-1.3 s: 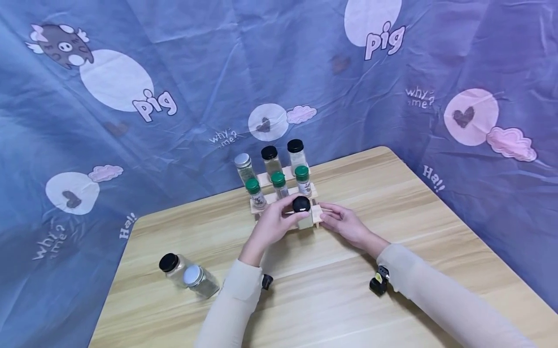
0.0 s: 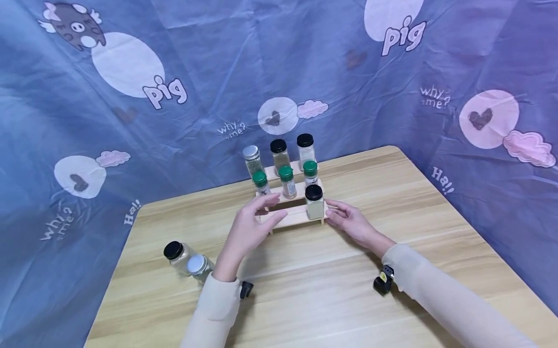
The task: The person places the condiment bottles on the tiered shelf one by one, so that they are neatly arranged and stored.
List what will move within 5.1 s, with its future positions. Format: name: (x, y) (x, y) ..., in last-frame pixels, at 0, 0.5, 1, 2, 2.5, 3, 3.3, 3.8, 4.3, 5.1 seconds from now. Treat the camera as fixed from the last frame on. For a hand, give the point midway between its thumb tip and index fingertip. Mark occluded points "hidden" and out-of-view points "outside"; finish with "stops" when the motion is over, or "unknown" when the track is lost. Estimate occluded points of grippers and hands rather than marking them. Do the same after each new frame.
silver-lidded glass spice jar: (201, 269) (201, 269) (203, 272) (230, 257) (272, 218) (286, 210) (290, 209) stops
left hand: (288, 205) (226, 227) (210, 255) (235, 253) (278, 214) (294, 205) (298, 203) (289, 198) (229, 199) (177, 244)

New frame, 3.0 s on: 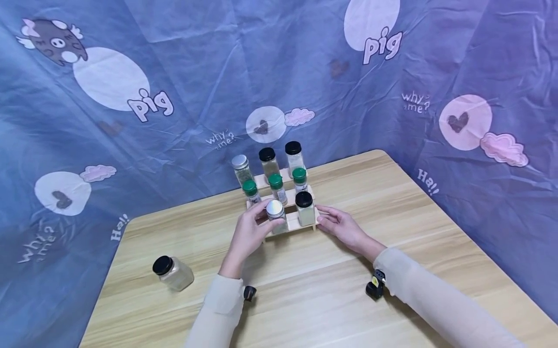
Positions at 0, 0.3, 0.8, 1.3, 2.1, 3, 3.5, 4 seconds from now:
black-lidded jar of tan powder: (173, 274) (173, 274) (173, 274) (173, 274) (172, 273) (190, 265) (221, 242) (248, 224)
left hand: (285, 212) (288, 210) (279, 205) (219, 209) (167, 258) (193, 258) (227, 235) (257, 218)

